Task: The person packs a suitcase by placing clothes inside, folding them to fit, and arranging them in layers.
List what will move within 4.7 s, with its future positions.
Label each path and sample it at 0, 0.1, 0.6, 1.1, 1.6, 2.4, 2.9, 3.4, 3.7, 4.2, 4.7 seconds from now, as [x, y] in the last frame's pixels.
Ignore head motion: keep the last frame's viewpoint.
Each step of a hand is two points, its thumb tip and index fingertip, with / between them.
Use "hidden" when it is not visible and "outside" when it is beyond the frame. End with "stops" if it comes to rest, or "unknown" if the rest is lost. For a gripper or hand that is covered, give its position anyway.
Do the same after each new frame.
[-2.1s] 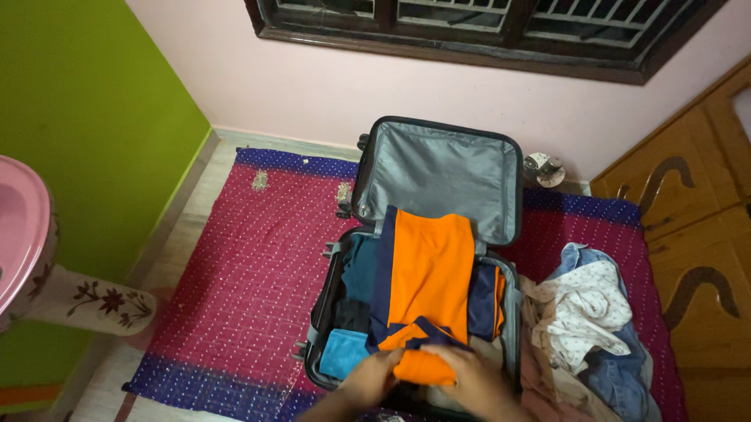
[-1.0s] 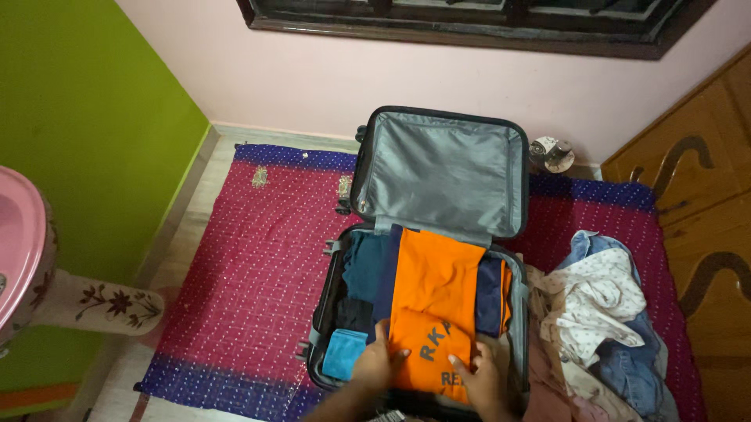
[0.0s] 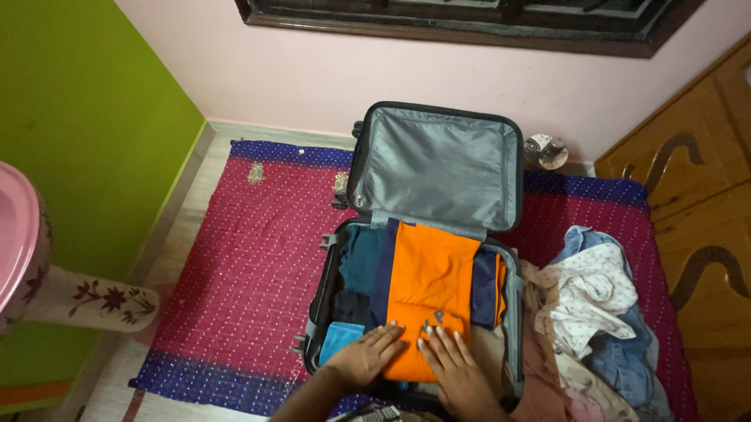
orange and navy T-shirt: [425, 300] [426, 299] [424, 315] [422, 330] [425, 313] [421, 343] [466, 294] [472, 280] [472, 276] [470, 281] [468, 283]
left hand: [384, 363]/[404, 338] [381, 364]/[404, 337] [363, 385]/[388, 336] [396, 381]/[395, 359] [401, 297]/[374, 292] [394, 336]/[383, 316] [437, 298]/[404, 271] [456, 324]/[463, 266] [466, 316]/[466, 266] [455, 314]/[463, 270] [453, 325]/[464, 268]
right hand: [439, 383]/[424, 339] [440, 378]/[424, 334] [453, 383]/[427, 350] [458, 372]/[441, 345] [450, 319]/[473, 305] [444, 346]/[453, 329] [485, 306]/[503, 286] [464, 288]/[486, 258] [462, 287]/[479, 258] [459, 295]/[481, 264] [455, 299]/[482, 266]

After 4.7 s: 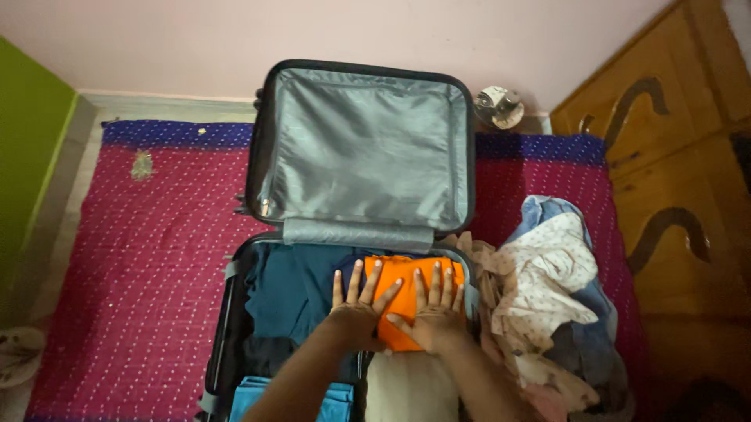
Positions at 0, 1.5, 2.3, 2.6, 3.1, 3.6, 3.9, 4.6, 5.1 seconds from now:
orange and navy T-shirt: [405, 298] [420, 304] [423, 307] [419, 307] [406, 314] [413, 314] [421, 314] [412, 326] outside
white patterned shirt: [542, 278] [542, 278] [542, 278] [542, 278] [542, 278] [539, 294] [548, 295] [565, 307] [552, 287]
left hand: [388, 357]/[398, 281] [387, 353]/[394, 284] [378, 356]/[380, 288] [374, 354]/[373, 288] [369, 358]/[371, 291] [375, 358]/[376, 289] [379, 356]/[382, 287] [381, 350]/[390, 284] [458, 400]/[424, 309]
right hand: [390, 318]/[421, 270] [384, 321]/[416, 273] [384, 340]/[416, 279] [396, 349]/[416, 287] [501, 346]/[560, 337] [507, 365]/[518, 352] [541, 353]/[552, 343] [655, 338]/[655, 326] outside/[729, 362]

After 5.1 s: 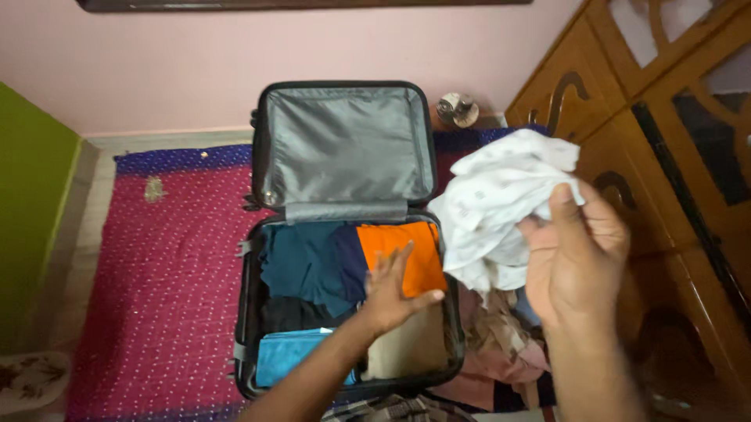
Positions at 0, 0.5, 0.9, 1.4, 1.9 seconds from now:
white patterned shirt: [499, 209] [384, 194] [282, 172] [320, 250] [350, 248]
left hand: [443, 300]/[412, 244] [319, 174]/[337, 138] [24, 53]/outside [246, 224]/[265, 205] [223, 236]/[232, 222]
right hand: [560, 191]/[551, 175] [434, 189]/[417, 158] [362, 161]/[353, 125] [417, 201]/[426, 166] [545, 205]/[549, 187]

